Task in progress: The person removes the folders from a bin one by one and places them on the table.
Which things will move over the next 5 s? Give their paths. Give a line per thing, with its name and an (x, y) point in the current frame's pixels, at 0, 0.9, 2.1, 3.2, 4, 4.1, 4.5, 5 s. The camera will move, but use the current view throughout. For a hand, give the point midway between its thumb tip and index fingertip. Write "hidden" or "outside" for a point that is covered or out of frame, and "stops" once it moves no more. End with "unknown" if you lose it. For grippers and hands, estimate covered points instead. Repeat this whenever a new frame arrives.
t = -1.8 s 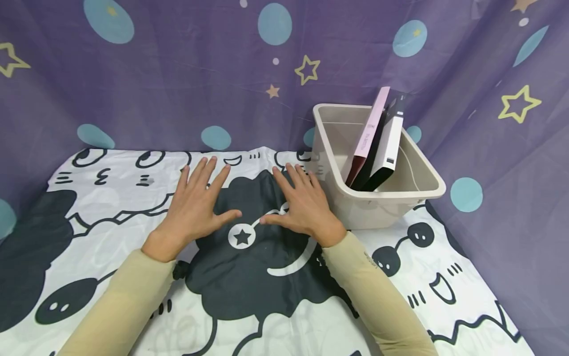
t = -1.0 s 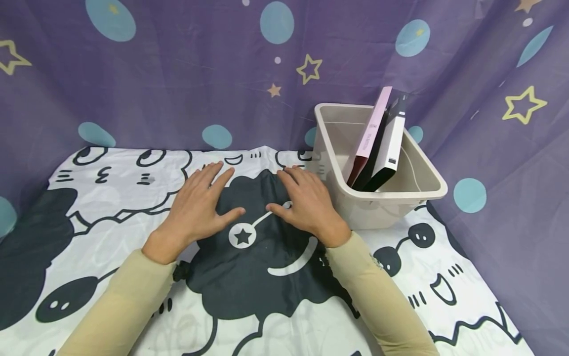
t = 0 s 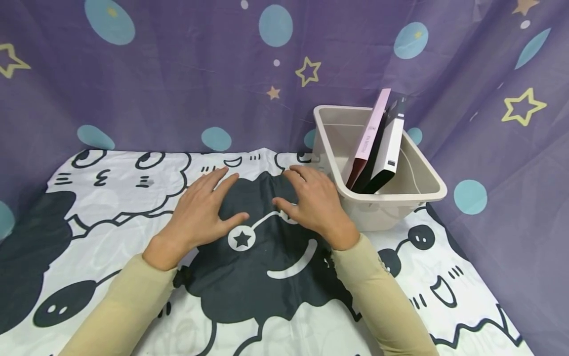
left hand: (235, 196) (250, 196) (276, 196) (296, 194) (313, 188) (315, 187) (321, 188) (330, 185)
right hand: (272, 188) (276, 186) (309, 187) (368, 181) (403, 171) (405, 172) (410, 172) (409, 176)

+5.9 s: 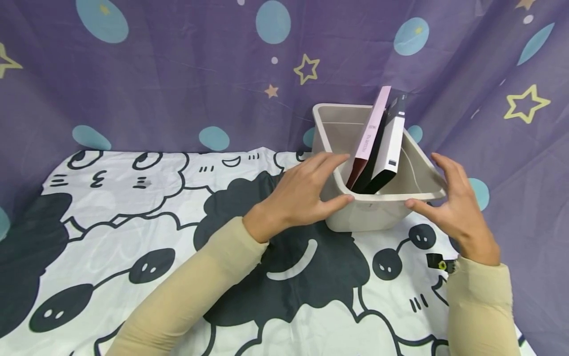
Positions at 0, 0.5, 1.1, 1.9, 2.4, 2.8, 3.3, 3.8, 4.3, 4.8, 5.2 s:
pink folder: (370, 133) (370, 133) (370, 133) (370, 133) (370, 133) (370, 133) (369, 128) (369, 127) (368, 124) stops
left hand: (344, 178) (348, 174) (356, 171) (362, 163) (364, 159) (364, 153) (362, 149) (363, 147) (364, 143) stops

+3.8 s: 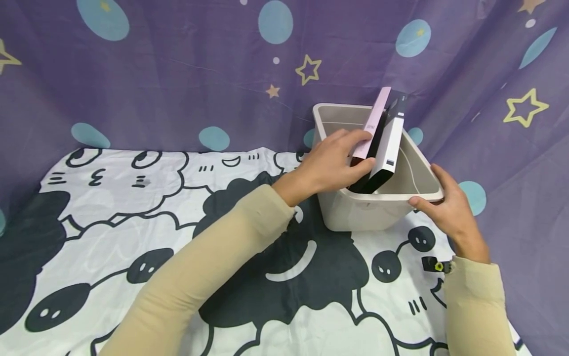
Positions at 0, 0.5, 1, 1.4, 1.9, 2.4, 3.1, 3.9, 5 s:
pink folder: (371, 129) (369, 125) (366, 123) (369, 122) (361, 130) (361, 133) (358, 134) (351, 130) (345, 127)
left hand: (365, 149) (365, 145) (363, 146) (365, 144) (359, 143) (360, 144) (352, 143) (340, 129) (330, 119)

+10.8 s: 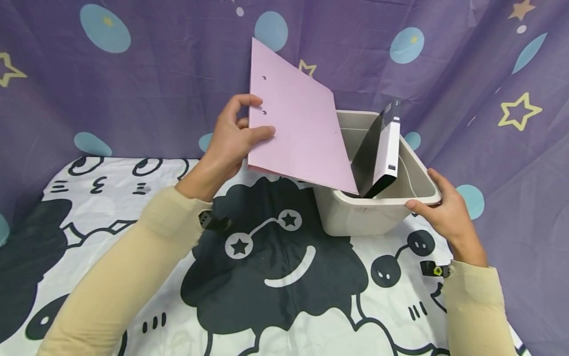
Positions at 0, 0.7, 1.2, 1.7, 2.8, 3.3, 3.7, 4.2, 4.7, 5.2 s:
pink folder: (300, 124) (290, 128) (282, 129) (274, 131) (259, 144) (257, 152) (259, 159) (262, 166) (263, 172) (264, 175)
left hand: (261, 119) (246, 127) (234, 130) (225, 135) (203, 148) (201, 157) (206, 165) (212, 172) (215, 177) (217, 180)

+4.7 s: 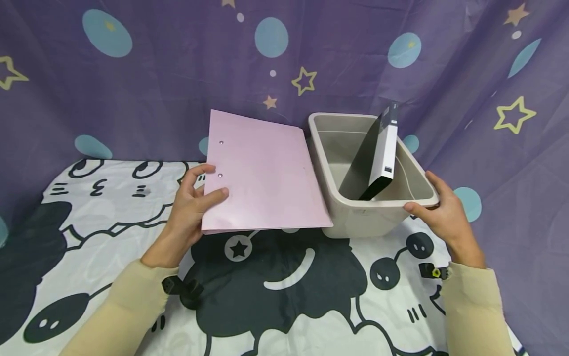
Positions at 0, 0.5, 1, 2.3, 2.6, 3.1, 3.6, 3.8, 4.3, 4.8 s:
pink folder: (262, 174) (263, 177) (265, 181) (263, 187) (264, 189) (264, 191) (265, 193) stops
left hand: (215, 179) (216, 182) (220, 185) (223, 190) (224, 191) (226, 192) (227, 194) stops

